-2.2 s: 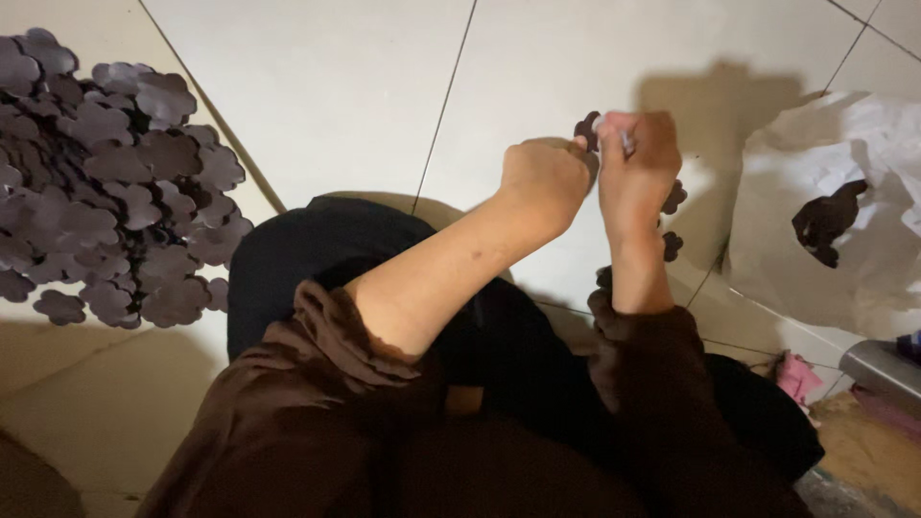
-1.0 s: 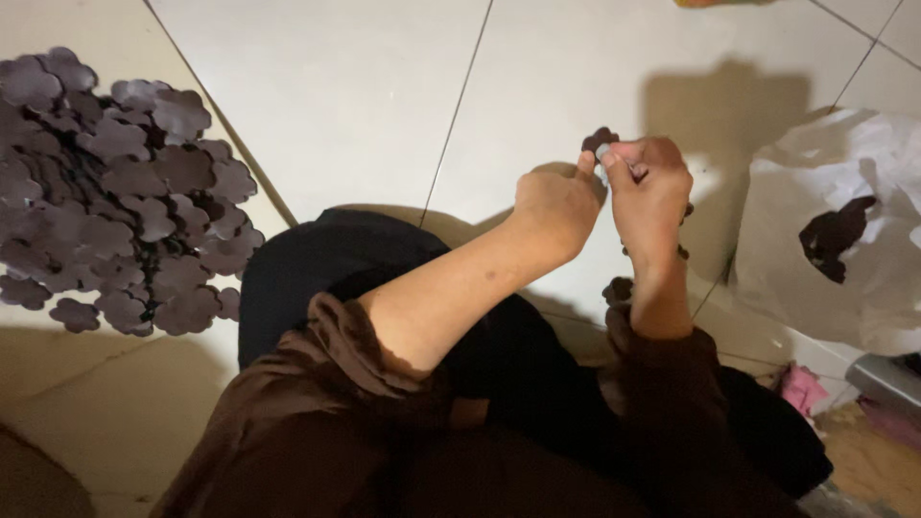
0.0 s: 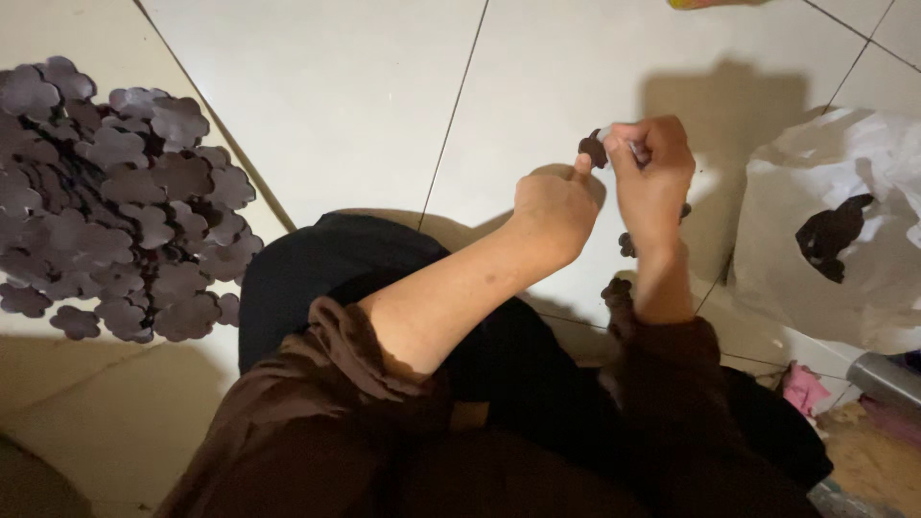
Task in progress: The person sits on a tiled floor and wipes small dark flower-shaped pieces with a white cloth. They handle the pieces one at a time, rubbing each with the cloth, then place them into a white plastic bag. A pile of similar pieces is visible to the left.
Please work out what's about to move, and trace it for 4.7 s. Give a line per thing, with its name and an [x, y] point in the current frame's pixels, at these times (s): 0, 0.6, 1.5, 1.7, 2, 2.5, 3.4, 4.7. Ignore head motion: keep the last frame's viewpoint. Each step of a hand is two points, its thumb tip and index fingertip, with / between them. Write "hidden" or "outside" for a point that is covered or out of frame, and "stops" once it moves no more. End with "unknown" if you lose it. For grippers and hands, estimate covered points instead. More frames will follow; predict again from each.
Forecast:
small white cloth: [612, 138] [610, 150] [608, 160] [615, 150] [611, 162] [615, 158] [593, 180] [602, 175]
left hand: [561, 232]/[579, 154] [591, 202]/[579, 186] [562, 227]/[585, 153] [560, 232]/[577, 176] [567, 215]/[580, 162] [594, 142]/[597, 142] [595, 138]/[603, 126] [595, 139]/[592, 126]
right hand: [609, 139]/[618, 140] [597, 139]/[602, 144] [608, 160]/[616, 164] [611, 146]/[620, 154] [611, 161]/[615, 168] [610, 156]/[620, 156] [585, 177]/[591, 184] [601, 172]/[603, 175]

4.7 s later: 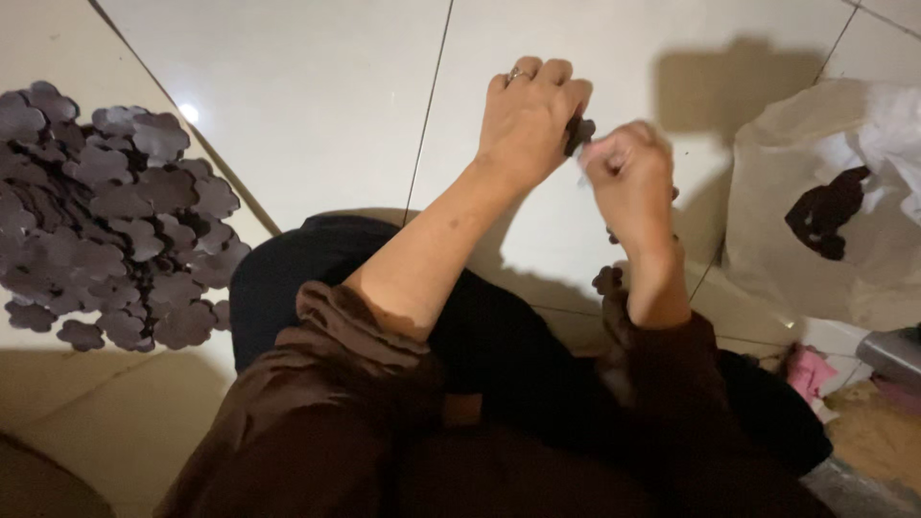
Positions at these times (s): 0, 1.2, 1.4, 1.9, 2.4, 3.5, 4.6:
small white cloth: [587, 161] [593, 180] [593, 180] [593, 180] [593, 180] [593, 180] [621, 114]
left hand: [577, 125]/[573, 112] [573, 133]/[584, 122] [574, 135]/[585, 122] [574, 143]/[584, 130] [572, 137]/[588, 93] [568, 140]/[565, 13] [618, 118]/[612, 118]
right hand: [587, 158]/[588, 160] [798, 29]/outside [761, 30]/outside outside outside [656, 138]/[711, 109] [630, 121]/[641, 101]

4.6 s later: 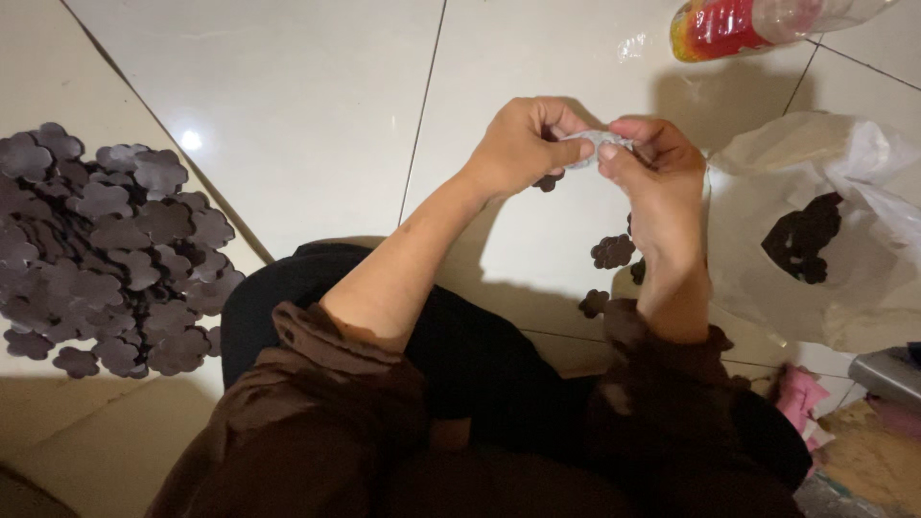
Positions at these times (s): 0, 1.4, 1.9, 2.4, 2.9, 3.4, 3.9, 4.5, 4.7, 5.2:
dark brown flower-shaped piece: [548, 180] [548, 180] [548, 180] [548, 180] [548, 180] [550, 175] [552, 170] [558, 146] stops
small white cloth: [596, 142] [586, 130] [595, 137] [596, 132] [590, 121] [593, 137] [629, 121] [619, 96] [607, 117] [571, 143]
left hand: [593, 147]/[588, 146] [580, 141]/[586, 135] [580, 138]/[591, 128] [589, 134]/[582, 130] [590, 135]/[592, 123] [589, 134]/[602, 119] [546, 156]/[551, 154] [548, 136]/[559, 134] [552, 136]/[562, 124] [551, 145]/[559, 127]
right hand: [606, 149]/[615, 130] [587, 142]/[594, 132] [598, 142]/[598, 125] [595, 138]/[611, 126] [585, 144]/[598, 138] [601, 142]/[608, 122] [640, 119]/[649, 105] [624, 107]/[625, 95] [607, 125]/[617, 115] [571, 145]/[577, 135]

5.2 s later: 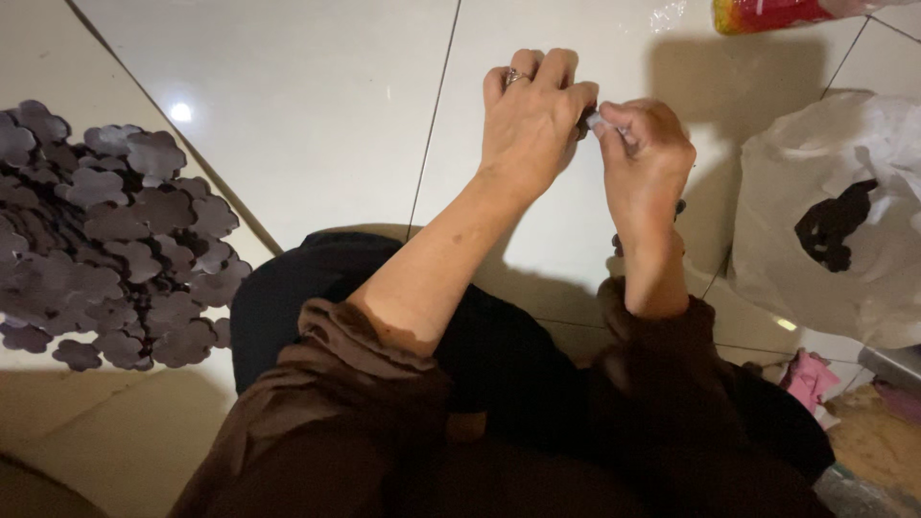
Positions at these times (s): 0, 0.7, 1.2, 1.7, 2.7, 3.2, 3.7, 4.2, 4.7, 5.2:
small white cloth: [600, 122] [599, 140] [611, 127] [613, 115] [602, 132] [624, 86] [601, 132] [609, 147] [600, 139] [609, 122]
left hand: [576, 123]/[587, 104] [575, 117]/[584, 87] [580, 109]/[582, 98] [571, 119]/[580, 101] [578, 135]/[585, 116] [587, 129]/[589, 129] [578, 127]/[580, 114] [579, 121]/[581, 115] [576, 123]/[582, 111] [581, 118]/[572, 109]
right hand: [599, 124]/[607, 113] [598, 140]/[600, 134] [611, 136]/[615, 124] [614, 119]/[629, 106] [595, 135]/[602, 123] [631, 95]/[633, 81] [600, 138]/[608, 131] [604, 151]/[612, 142] [600, 144]/[606, 134] [607, 128]/[619, 111]

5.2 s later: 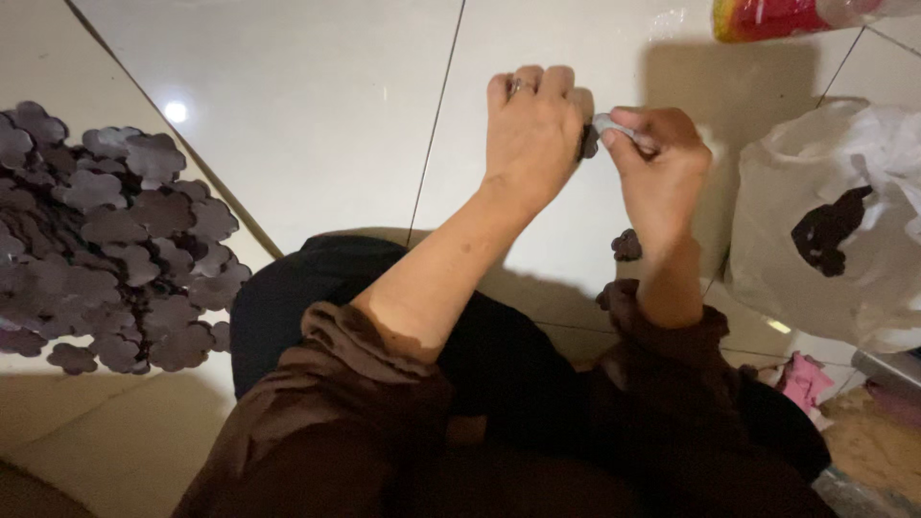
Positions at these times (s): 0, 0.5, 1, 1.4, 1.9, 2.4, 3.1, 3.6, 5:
dark brown flower-shaped piece: [589, 140] [585, 142] [586, 142] [585, 142] [585, 143] [583, 143] [591, 164] stops
small white cloth: [609, 125] [605, 131] [606, 137] [591, 170] [619, 163] [593, 170] [622, 143] [596, 161] [610, 162]
left hand: [581, 122]/[572, 112] [568, 125]/[565, 120] [568, 124]/[563, 125] [571, 127]/[581, 103] [581, 134]/[573, 121] [576, 130]/[571, 123] [576, 152]/[586, 137] [574, 141]/[579, 146] [569, 147]/[580, 141]
right hand: [607, 131]/[619, 115] [607, 139]/[616, 127] [607, 145]/[615, 133] [590, 173]/[594, 170] [625, 162]/[626, 157] [592, 168]/[594, 167] [623, 149]/[635, 135] [593, 160]/[598, 162] [604, 168]/[611, 157]

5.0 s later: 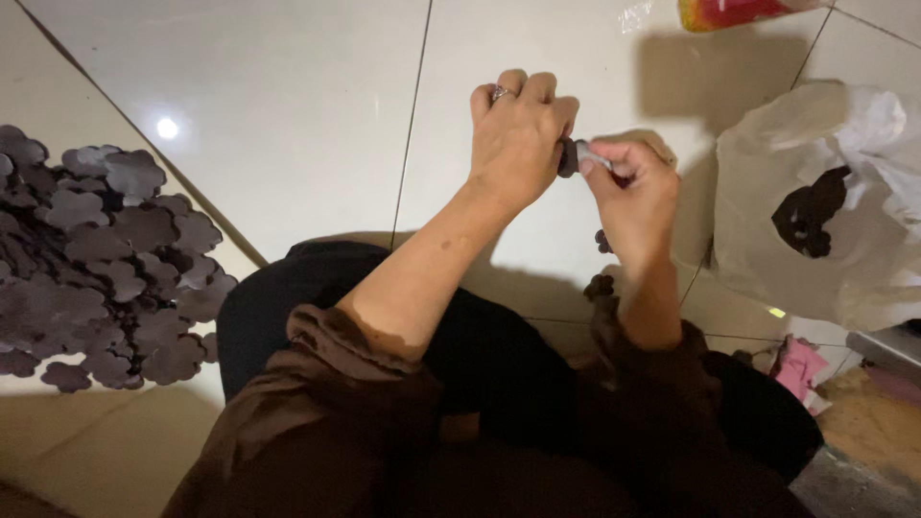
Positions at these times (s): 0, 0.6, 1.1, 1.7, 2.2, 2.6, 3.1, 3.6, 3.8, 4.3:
dark brown flower-shaped piece: [568, 157] [576, 140] [581, 148] [539, 245] [532, 243] [530, 239] [530, 239] [532, 249] [514, 243] [513, 244]
small white cloth: [590, 154] [640, 138] [631, 132] [548, 287] [545, 284] [541, 275] [553, 272] [550, 279] [540, 287] [546, 283]
left hand: [549, 142]/[559, 135] [566, 137]/[580, 123] [582, 155]/[597, 143] [536, 261]/[550, 229] [532, 248]/[543, 220] [522, 249]/[535, 212] [522, 259]/[534, 212] [533, 258]/[550, 229] [517, 243]/[534, 226] [508, 250]/[523, 231]
right hand: [585, 161]/[591, 149] [638, 148]/[648, 137] [627, 145]/[639, 127] [542, 290]/[546, 283] [541, 283]/[546, 279] [538, 279]/[543, 275] [549, 272]/[554, 270] [546, 280]/[552, 277] [535, 285]/[540, 280] [536, 280]/[542, 276]

